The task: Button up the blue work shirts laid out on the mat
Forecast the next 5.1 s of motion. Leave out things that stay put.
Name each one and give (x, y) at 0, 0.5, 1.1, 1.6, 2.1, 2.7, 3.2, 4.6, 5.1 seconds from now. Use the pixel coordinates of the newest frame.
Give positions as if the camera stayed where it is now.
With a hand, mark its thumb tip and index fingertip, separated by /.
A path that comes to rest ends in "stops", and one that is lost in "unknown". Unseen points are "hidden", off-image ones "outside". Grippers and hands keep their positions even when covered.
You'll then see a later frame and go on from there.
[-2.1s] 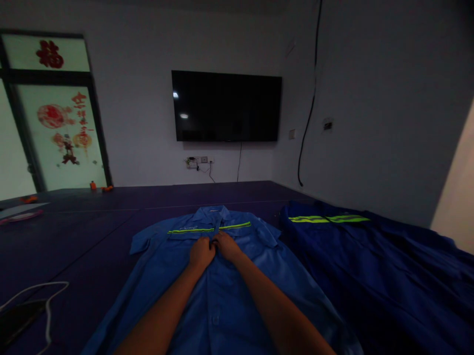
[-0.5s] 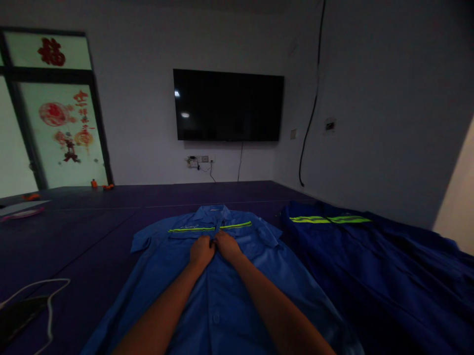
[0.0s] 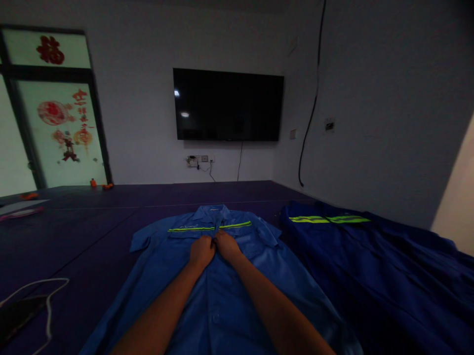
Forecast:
light blue short-sleeved work shirt: (214, 278) (214, 279) (217, 281) (218, 288) (217, 294) (217, 296) (217, 296) (218, 289) (217, 289)
left hand: (212, 244)/(211, 246) (212, 242)/(211, 245) (217, 251)/(212, 264) (212, 270)/(211, 277) (214, 268)/(212, 279) (212, 267)/(211, 277) (212, 267)/(211, 279) (216, 274)/(216, 279) (213, 277)/(212, 282)
right hand: (216, 241)/(214, 242) (217, 239)/(215, 241) (223, 242)/(221, 236) (220, 269)/(217, 271) (216, 275)/(214, 274) (215, 273)/(217, 273) (216, 273)/(218, 275) (222, 273)/(211, 262) (221, 277)/(213, 271)

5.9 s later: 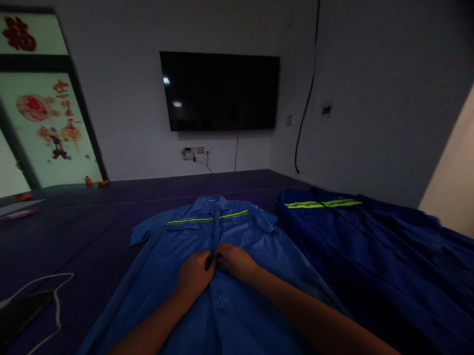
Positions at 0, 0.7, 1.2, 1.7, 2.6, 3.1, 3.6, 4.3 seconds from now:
left hand: (214, 263)/(212, 268) (214, 262)/(212, 263) (216, 262)/(212, 262) (214, 263)/(212, 263) (214, 262)/(212, 263) (215, 263)/(212, 269) (214, 264)/(211, 270) (223, 309)/(213, 308)
right hand: (220, 261)/(215, 258) (220, 260)/(216, 257) (220, 260)/(216, 257) (220, 258)/(217, 257) (220, 258)/(218, 258) (220, 258)/(218, 257) (221, 260)/(217, 258) (221, 282)/(226, 290)

